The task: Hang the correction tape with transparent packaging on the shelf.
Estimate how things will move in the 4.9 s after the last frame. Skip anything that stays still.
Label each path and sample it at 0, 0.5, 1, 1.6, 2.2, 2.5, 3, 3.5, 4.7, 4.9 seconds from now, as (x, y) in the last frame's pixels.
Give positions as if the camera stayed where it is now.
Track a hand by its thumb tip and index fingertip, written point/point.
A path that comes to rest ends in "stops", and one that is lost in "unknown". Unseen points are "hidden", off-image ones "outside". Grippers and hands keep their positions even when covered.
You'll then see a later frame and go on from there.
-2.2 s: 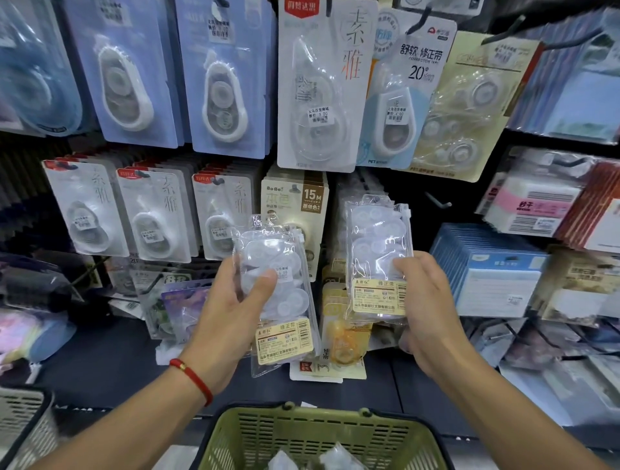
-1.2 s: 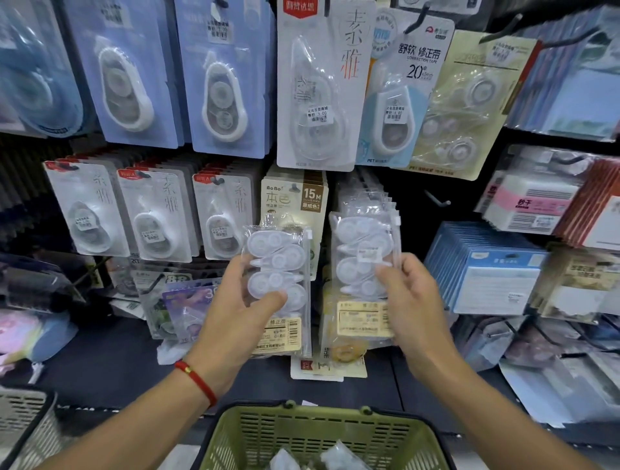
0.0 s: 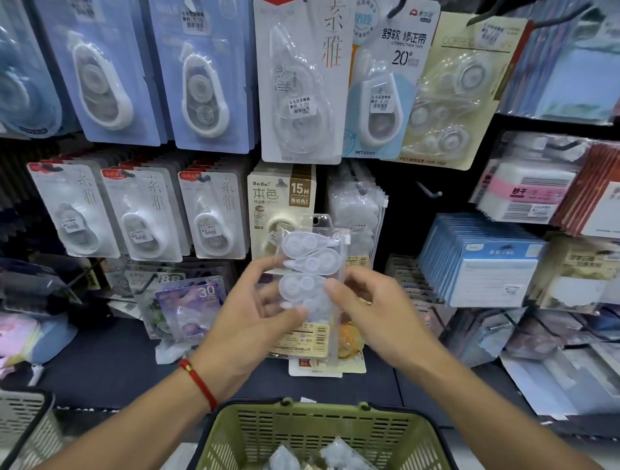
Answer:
clear correction tape pack: (310, 291) (364, 255) (350, 236) stops
left hand: (305, 316)/(292, 266) (330, 293)/(325, 247) (305, 297)/(322, 271) (280, 311)/(294, 259) outside outside outside/(330, 450) outside outside outside
right hand: (326, 280)/(323, 287) (384, 235)/(371, 251) (376, 267)/(391, 235) (359, 280)/(349, 241) outside outside outside outside outside outside

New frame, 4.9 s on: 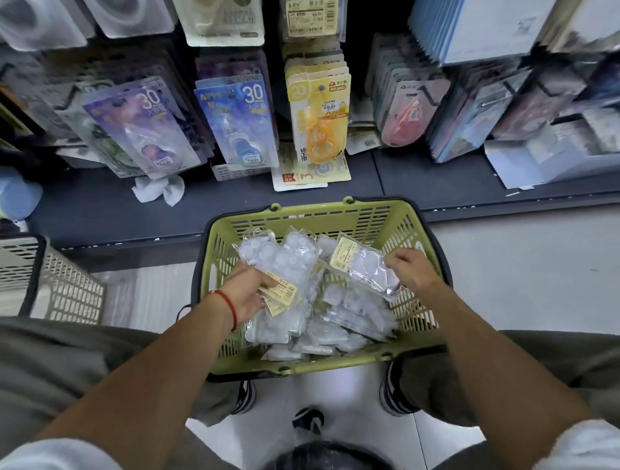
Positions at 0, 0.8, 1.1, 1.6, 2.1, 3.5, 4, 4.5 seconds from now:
clear correction tape pack: hidden (359, 299) (368, 283) (349, 166) outside outside hidden hidden
clear correction tape pack: (363, 265) (295, 283) (293, 277) (306, 178) outside outside outside outside
left hand: (274, 290)/(266, 264) (292, 290)/(255, 267) (287, 285)/(253, 266) (327, 202)/(296, 172) (253, 32)/outside (261, 8)/outside (228, 3)/outside (215, 0)/outside
right hand: (385, 260)/(384, 267) (358, 291)/(369, 282) (380, 274)/(376, 281) (348, 163)/(342, 154) outside outside/(269, 35) outside outside

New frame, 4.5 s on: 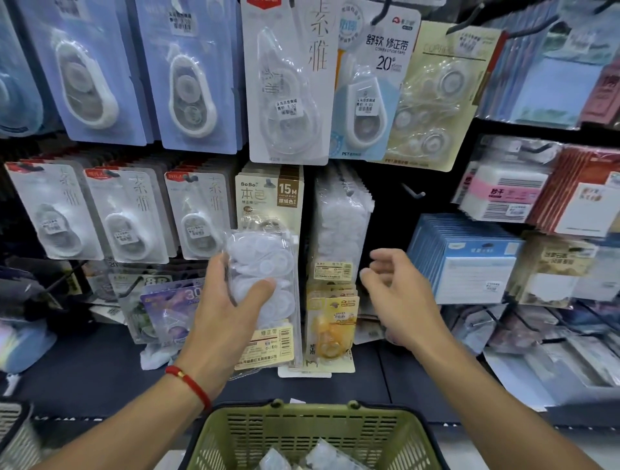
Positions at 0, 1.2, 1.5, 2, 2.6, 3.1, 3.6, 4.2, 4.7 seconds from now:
clear correction tape pack: (263, 296) (433, 248) (413, 195) (413, 195) (413, 195) (413, 195) hidden hidden hidden
clear correction tape pack: hidden (318, 293) (339, 290) (413, 267) (412, 258) (418, 256) (385, 232) stops
left hand: (273, 279)/(253, 248) (325, 278)/(329, 250) (350, 279)/(345, 249) (399, 302)/(392, 246) (405, 289)/(391, 250) (401, 286)/(394, 247) (338, 305)/(355, 278) outside outside
right hand: (364, 265)/(366, 253) (439, 242)/(423, 254) (413, 273)/(406, 269) (440, 258)/(427, 272) (438, 255)/(423, 260) (443, 253)/(428, 249) (416, 292)/(423, 298) outside outside

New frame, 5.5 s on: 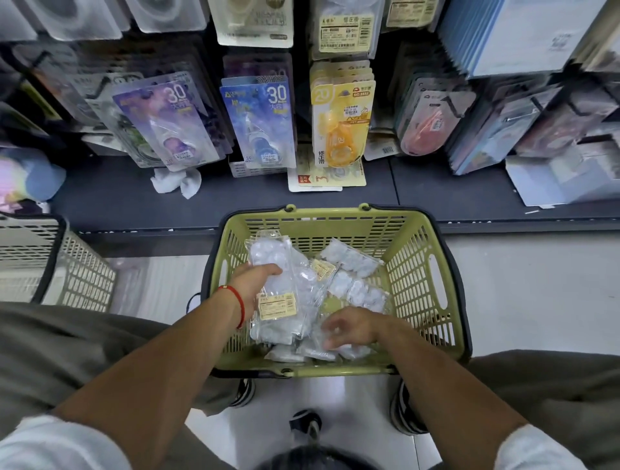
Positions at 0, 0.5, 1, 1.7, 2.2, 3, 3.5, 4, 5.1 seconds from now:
clear correction tape pack: hidden hidden hidden (300, 279) (351, 186) outside outside outside hidden
clear correction tape pack: hidden (330, 341) (336, 263) (233, 244) (319, 180) outside outside outside outside
left hand: (283, 272)/(264, 266) (285, 266)/(269, 264) (284, 257)/(286, 266) (231, 232)/(221, 226) (312, 167)/(309, 161) (358, 9)/outside (355, 11)/outside outside (364, 28)/outside
right hand: (325, 347)/(323, 327) (324, 345)/(342, 334) (357, 268)/(345, 260) (298, 295)/(312, 290) (349, 180)/(353, 164) outside outside (377, 45)/(373, 25) (390, 42)/(386, 64)

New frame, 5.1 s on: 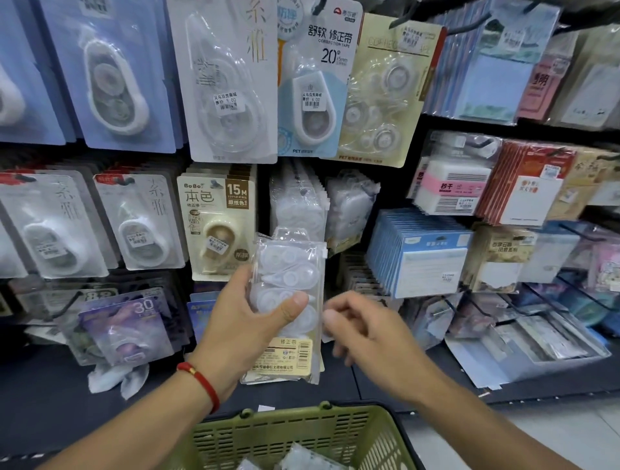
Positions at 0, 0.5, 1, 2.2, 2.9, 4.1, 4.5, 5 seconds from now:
clear correction tape pack: (286, 308) (376, 266) (383, 256) (345, 213) hidden hidden hidden hidden
clear correction tape pack: hidden (278, 299) (277, 299) (382, 255) (341, 218) stops
left hand: (304, 302)/(284, 268) (285, 294)/(283, 272) (285, 297)/(281, 269) (360, 328)/(350, 271) (287, 303)/(305, 263) outside outside outside/(243, 457)
right hand: (324, 312)/(324, 319) (394, 270)/(391, 277) (404, 252)/(397, 259) (405, 250)/(384, 261) (349, 274)/(347, 238) outside outside outside

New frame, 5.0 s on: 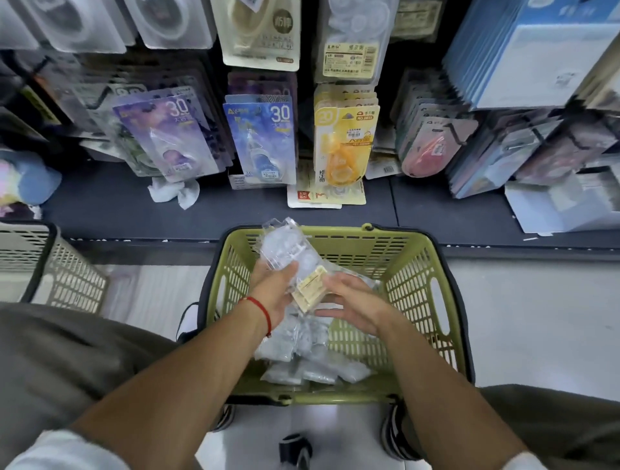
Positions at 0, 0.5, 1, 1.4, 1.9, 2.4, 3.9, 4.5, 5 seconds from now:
bunch of clear correction tape packs: (294, 264) (269, 290) (305, 291) (278, 298) (276, 300) (296, 272) (344, 51) (345, 54) (349, 53)
clear correction tape pack: (344, 366) (344, 366) (344, 366) (344, 366) (345, 353) (389, 252) outside outside outside
left hand: (298, 266)/(289, 256) (267, 283)/(258, 277) (304, 281)/(295, 267) (286, 295)/(265, 278) (282, 294)/(261, 277) (305, 274)/(284, 267) (358, 45)/outside (354, 54)/(322, 6) (366, 50)/(318, 26)
right hand: (318, 274)/(313, 279) (330, 316)/(339, 316) (340, 279)/(344, 266) (327, 315)/(342, 314) (351, 355)/(351, 350) (415, 269)/(395, 247) outside outside (371, 79)/(375, 85)

